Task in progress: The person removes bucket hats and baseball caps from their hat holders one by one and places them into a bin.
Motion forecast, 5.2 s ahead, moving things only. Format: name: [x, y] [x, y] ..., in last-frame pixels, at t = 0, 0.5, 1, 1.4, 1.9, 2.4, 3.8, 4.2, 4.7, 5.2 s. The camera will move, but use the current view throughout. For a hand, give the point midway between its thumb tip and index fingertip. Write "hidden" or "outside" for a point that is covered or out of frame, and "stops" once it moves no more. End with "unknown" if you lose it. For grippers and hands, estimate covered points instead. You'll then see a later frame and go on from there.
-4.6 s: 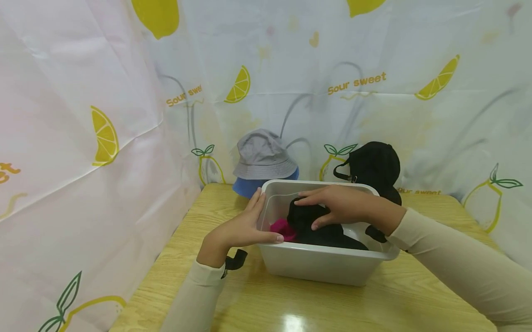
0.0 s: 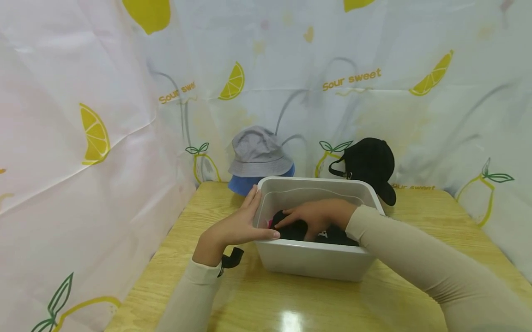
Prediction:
right hand: [286, 237] [286, 231] [287, 216] [294, 199] [308, 177] [322, 163] [348, 150] [352, 149] [357, 149] [361, 147]

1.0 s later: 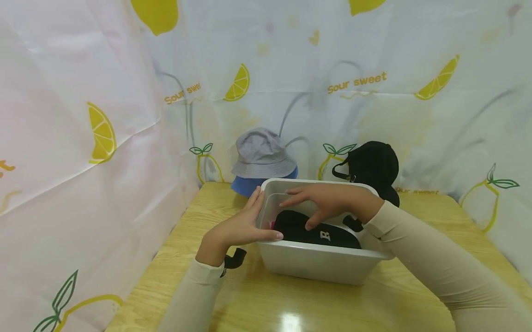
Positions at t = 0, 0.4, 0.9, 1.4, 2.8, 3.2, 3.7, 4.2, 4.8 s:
right hand: [290, 218] [298, 201] [312, 179] [326, 166] [352, 152] [356, 151] [361, 151] [365, 150] [367, 151]

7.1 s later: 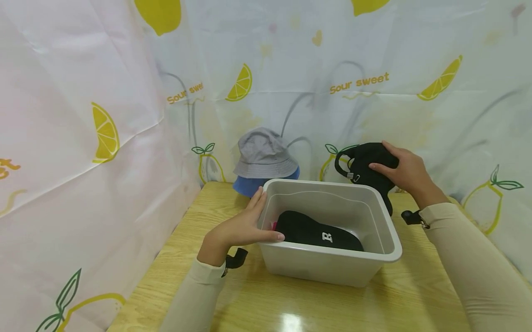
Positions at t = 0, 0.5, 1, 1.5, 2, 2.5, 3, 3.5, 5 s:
black baseball cap with metal buckle: [372, 166] [373, 166] [374, 166] [378, 165] [382, 162] [389, 162] [395, 157] [402, 149] [405, 122]
right hand: [373, 154] [374, 153] [375, 151] [380, 150] [384, 144] [394, 141] [399, 135] [411, 127] [420, 91]

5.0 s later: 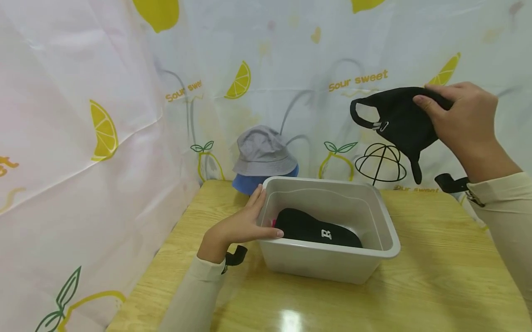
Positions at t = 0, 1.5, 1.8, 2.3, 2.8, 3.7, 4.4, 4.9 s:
black baseball cap with metal buckle: [404, 120] [375, 138] [365, 148] [353, 165] [349, 175] [338, 196] [327, 213] [318, 216]
right hand: [418, 89] [381, 105] [371, 115] [353, 131] [349, 143] [330, 169] [317, 191] [311, 200]

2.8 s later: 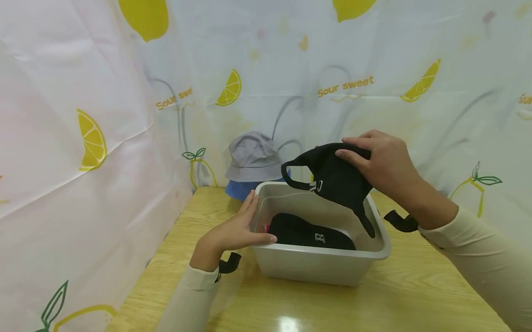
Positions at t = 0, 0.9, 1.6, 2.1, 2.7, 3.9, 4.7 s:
black baseball cap with metal buckle: [338, 178] [329, 198] [318, 216] [310, 219] [305, 224] [301, 230] [296, 233]
right hand: [337, 147] [320, 172] [309, 194] [302, 204] [302, 221] [292, 238] [281, 241]

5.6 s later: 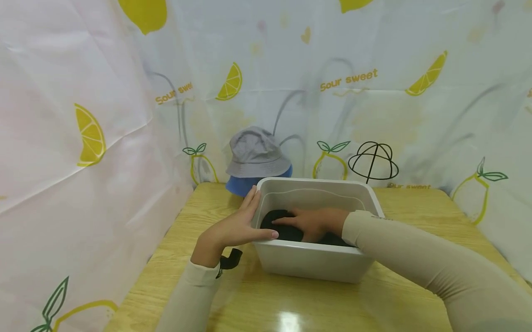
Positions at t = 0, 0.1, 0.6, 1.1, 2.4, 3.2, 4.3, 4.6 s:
black baseball cap with metal buckle: [296, 231] [296, 232] [296, 231] [296, 230] [308, 227] stops
right hand: [278, 237] [278, 238] [278, 235] [277, 233] [310, 205] [360, 201] [351, 210] [351, 212]

